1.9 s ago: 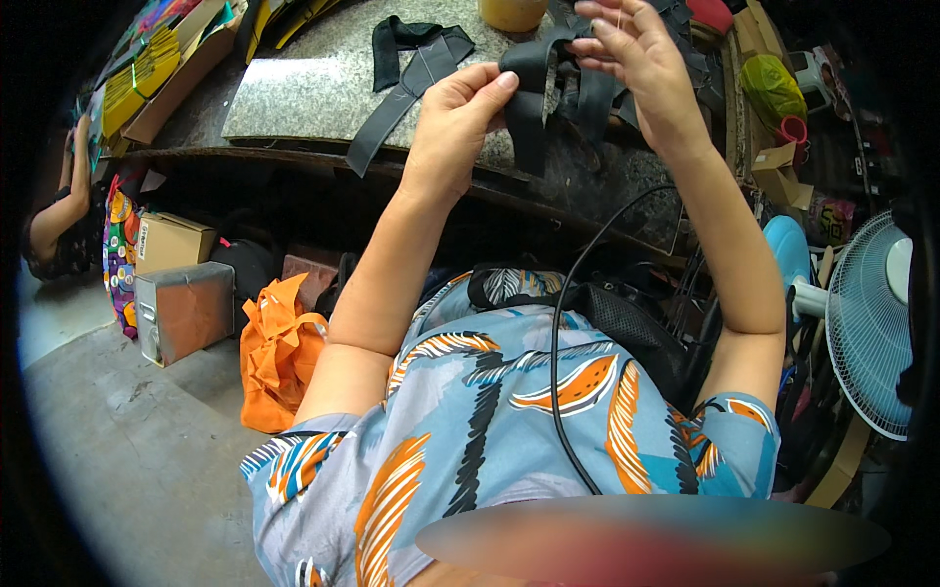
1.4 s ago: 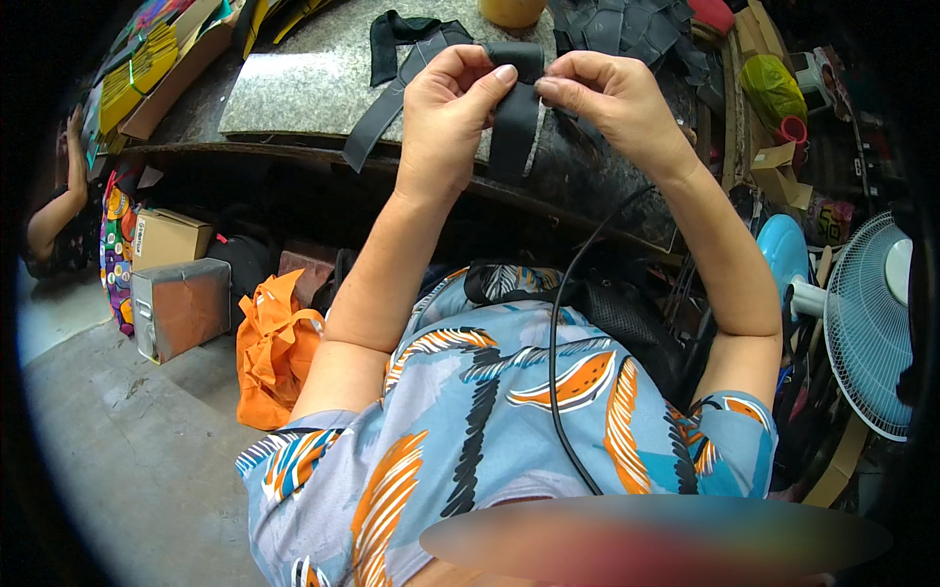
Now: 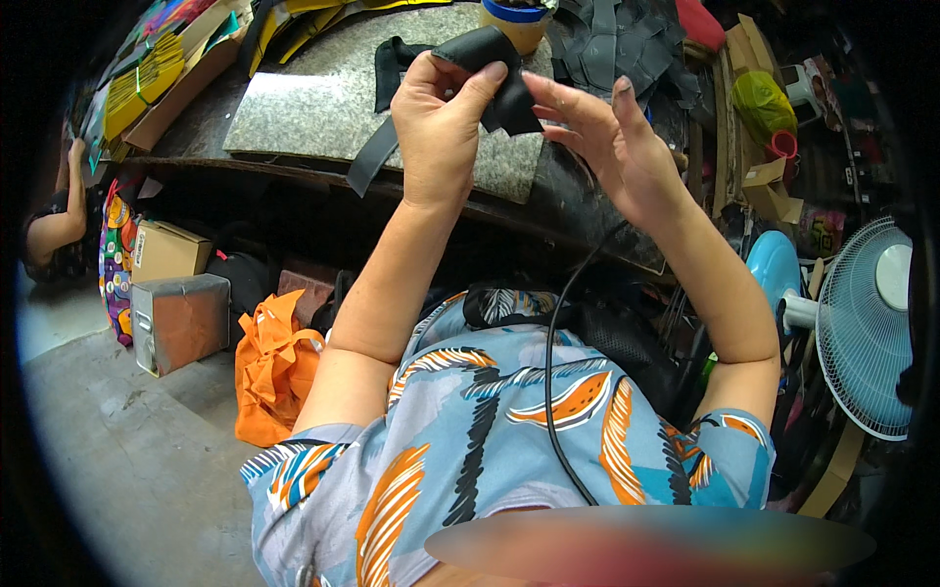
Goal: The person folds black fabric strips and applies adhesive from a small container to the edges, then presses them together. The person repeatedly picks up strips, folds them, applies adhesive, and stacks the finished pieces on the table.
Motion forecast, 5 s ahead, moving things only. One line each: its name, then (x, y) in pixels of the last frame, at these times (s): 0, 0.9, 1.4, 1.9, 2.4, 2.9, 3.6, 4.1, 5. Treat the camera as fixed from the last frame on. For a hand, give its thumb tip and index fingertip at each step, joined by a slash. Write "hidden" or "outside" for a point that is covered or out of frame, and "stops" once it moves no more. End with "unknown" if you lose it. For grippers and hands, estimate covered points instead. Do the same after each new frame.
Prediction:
black fabric strip: (493, 70) (621, 50) (586, 62) (586, 62) (586, 62) (586, 62) hidden hidden hidden
black fabric strip: (394, 56) (394, 56) (394, 56) (394, 56) (394, 56) (394, 56) (514, 76) (541, 120) (535, 122)
small tub of amber adhesive: (515, 23) (515, 23) (515, 23) (516, 18) (507, 44) stops
blue lid with foil and glue residue: (517, 4) (517, 4) outside outside outside (510, 7) stops
left hand: (502, 70)/(483, 63) (611, 78)/(595, 32) (546, 15)/outside (534, 15)/outside outside outside (499, 61)/(500, 59) (528, 99)/(535, 82) (533, 135)/(528, 103)
right hand: (623, 78)/(530, 79) (687, 19)/outside (619, 25)/outside (556, 21)/outside (545, 8)/outside (640, 45)/(601, 25) (591, 93)/(572, 35) (576, 74)/(565, 37) (581, 77)/(565, 40)

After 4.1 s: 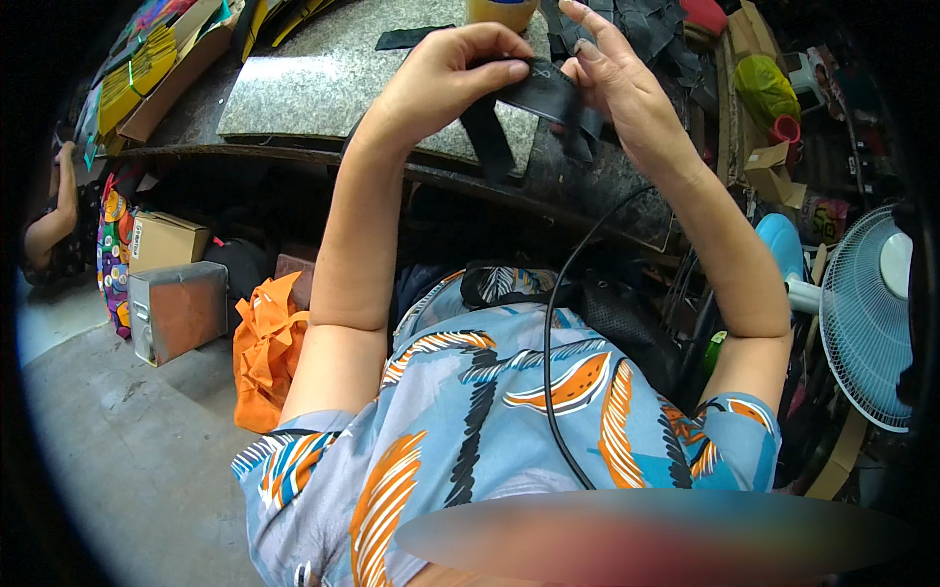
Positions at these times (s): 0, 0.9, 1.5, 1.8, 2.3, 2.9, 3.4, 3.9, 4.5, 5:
black fabric strip: (538, 91) (529, 92) (517, 106) (523, 110) (531, 106) (504, 88) (536, 90) (520, 90) (529, 64) (566, 84)
left hand: (524, 73)/(531, 56) (530, 108)/(525, 77) (513, 86)/(507, 79) (516, 88)/(510, 77) (534, 90)/(524, 74) (494, 43)/(503, 39) (528, 94)/(523, 86) (522, 79)/(510, 71) (533, 73)/(525, 61) (553, 116)/(547, 109)
right hand: (573, 48)/(562, 13) (578, 50)/(561, 15) (556, 85)/(543, 75) (546, 80)/(531, 78) (539, 89)/(530, 105) (586, 82)/(545, 50) (599, 33)/(581, 11) (541, 97)/(536, 81) (544, 66)/(537, 114) (598, 42)/(543, 50)

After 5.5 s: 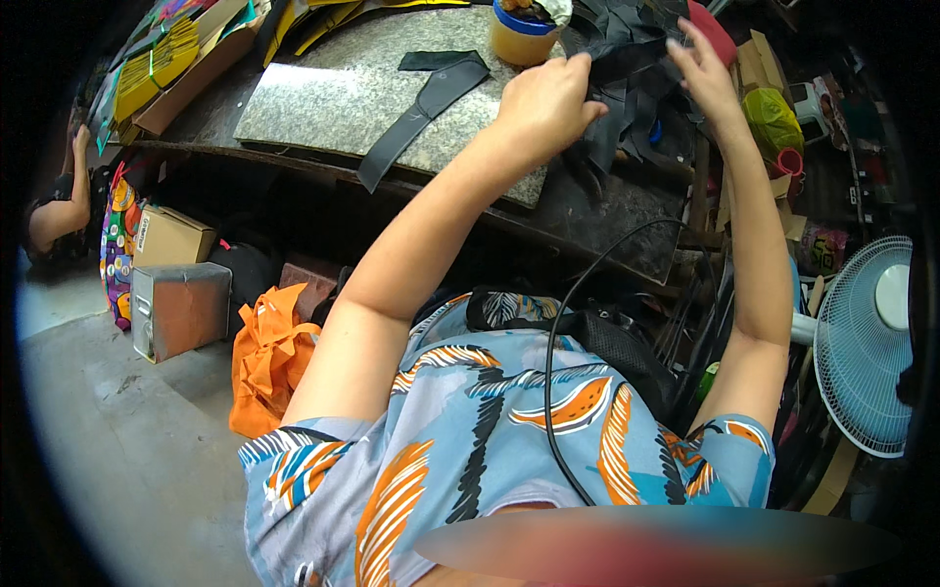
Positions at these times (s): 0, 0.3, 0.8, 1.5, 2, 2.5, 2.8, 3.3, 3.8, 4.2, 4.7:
black fabric strip: (442, 90) (468, 73) (533, 124) (541, 152) (553, 144) (520, 119) (537, 105) (446, 59) (456, 100) (456, 100) (450, 70)
blue lid with foil and glue residue: (530, 12) (530, 12) (530, 12) (530, 12) (530, 12) (530, 12) (530, 12) (530, 12) outside outside (533, 6)
left hand: (603, 103)/(587, 71) (473, 66)/(461, 50) (530, 118)/(527, 83) (541, 122)/(537, 105) (546, 111)/(537, 96) (496, 72)/(493, 69) (505, 80)/(508, 68) (452, 65)/(415, 39) (561, 15)/outside outside (473, 40)/(438, 18)
right hand: (674, 40)/(678, 19) (665, 61)/(672, 37) (582, 82)/(546, 108) (567, 111)/(563, 116) (564, 97)/(538, 132) (603, 95)/(585, 49) (579, 71)/(546, 22) (622, 32)/(604, 5) (583, 38)/outside (583, 23)/(547, 7) (595, 74)/(573, 59)

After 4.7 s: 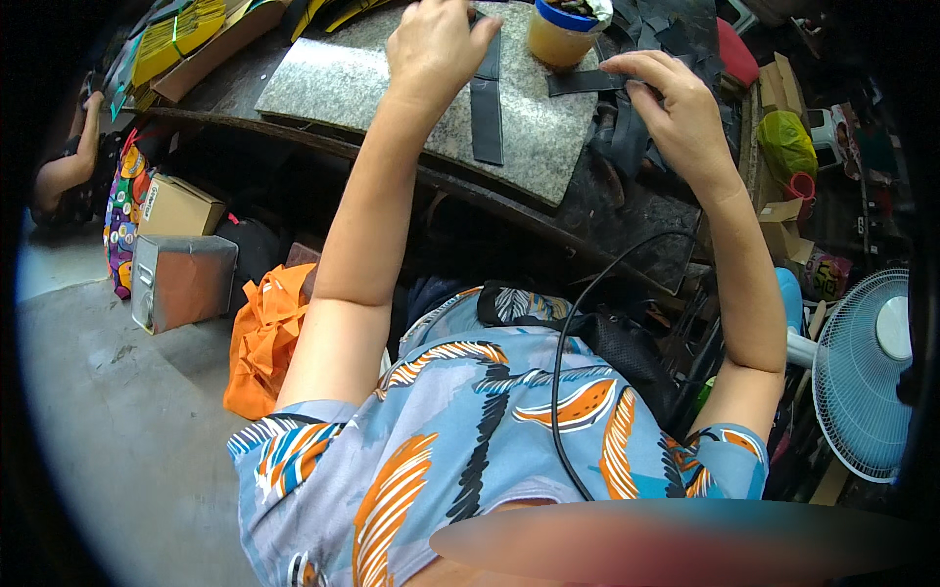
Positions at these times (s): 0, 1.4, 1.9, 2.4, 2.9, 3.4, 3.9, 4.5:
black fabric strip: (483, 62) (568, 107) (582, 100) (603, 85) (579, 75) (679, 65) (673, 83) (673, 83)
left hand: (508, 35)/(474, 9) (558, 101)/(553, 93) (562, 85)/(566, 72) (579, 76)/(564, 81) (544, 78)/(536, 66) (635, 108)/(629, 61) (577, 51)/outside (571, 45)/outside
right hand: (628, 81)/(608, 64) (586, 115)/(576, 101) (599, 87)/(570, 89) (604, 94)/(574, 89) (671, 93)/(598, 76) (723, 37)/(718, 21) outside (566, 30)/outside

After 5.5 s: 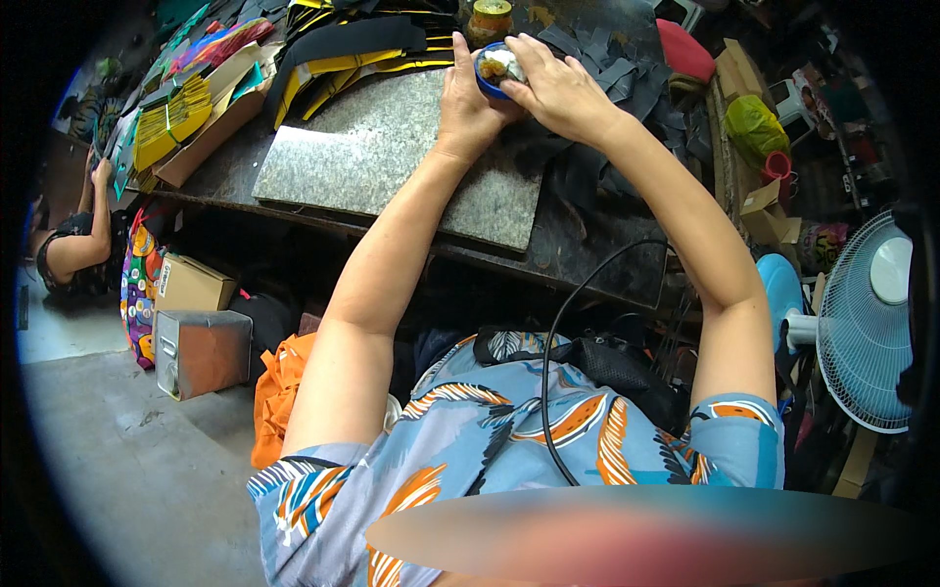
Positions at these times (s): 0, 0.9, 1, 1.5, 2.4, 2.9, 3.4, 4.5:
black fabric strip: (572, 125) (572, 125) (572, 125) (572, 125) (572, 125) (572, 125) (572, 125) (489, 141)
small tub of amber adhesive: (499, 88) (504, 89) (505, 89) (496, 86) (487, 77) (542, 52) stops
blue lid with foil and glue residue: (499, 68) (503, 65) (507, 63) (496, 64) (490, 57) (546, 33) hidden hidden
left hand: (526, 105)/(451, 32) (530, 106)/(450, 34) (529, 105)/(450, 33) (524, 104)/(445, 35) (518, 95)/(458, 39) (554, 64)/(520, 22) (539, 74)/(532, 65) (452, 79)/(449, 70)
right hand: (504, 84)/(511, 40) (533, 89)/(522, 49) (511, 81)/(511, 23) (504, 72)/(501, 33) (618, 126)/(601, 104) (793, 299)/(793, 260) (777, 326)/(773, 297) (527, 135)/(526, 87)

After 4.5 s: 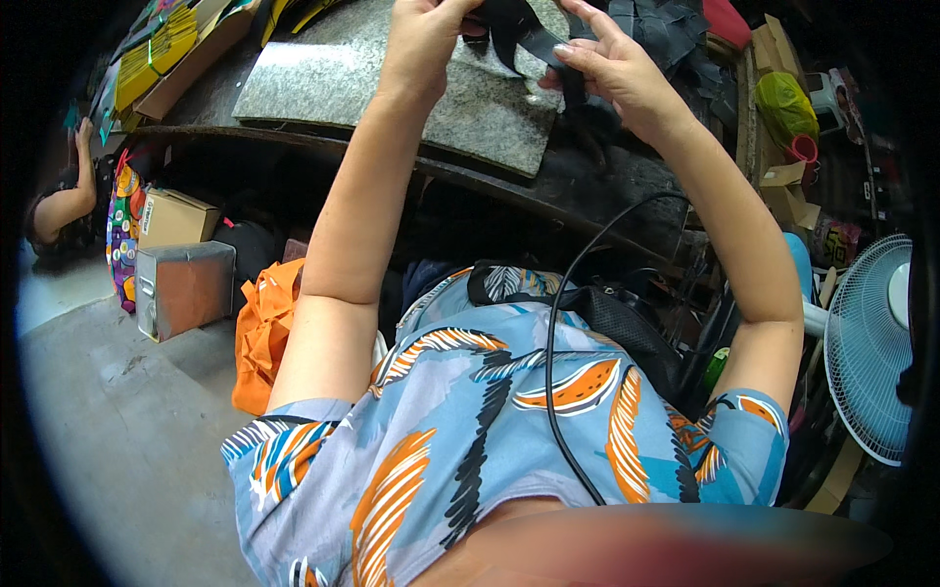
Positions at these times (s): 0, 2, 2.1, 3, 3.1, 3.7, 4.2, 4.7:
black fabric strip: (521, 29) (348, 75) (349, 77) (506, 77) (504, 71) (487, 45) (523, 54) (537, 49)
left hand: outside (346, 71)/(348, 80) (361, 77)/(368, 96) (439, 63)/(427, 13) (430, 71)/(430, 17) (443, 11)/outside (501, 61)/(494, 46) (515, 65)/(506, 50)
right hand: (556, 51)/(557, 4) (446, 126)/(436, 113) (443, 125)/(434, 116) (638, 61)/(620, 65) (640, 61)/(622, 65) (579, 92)/(574, 86) (637, 85)/(628, 84) (615, 80)/(631, 59)

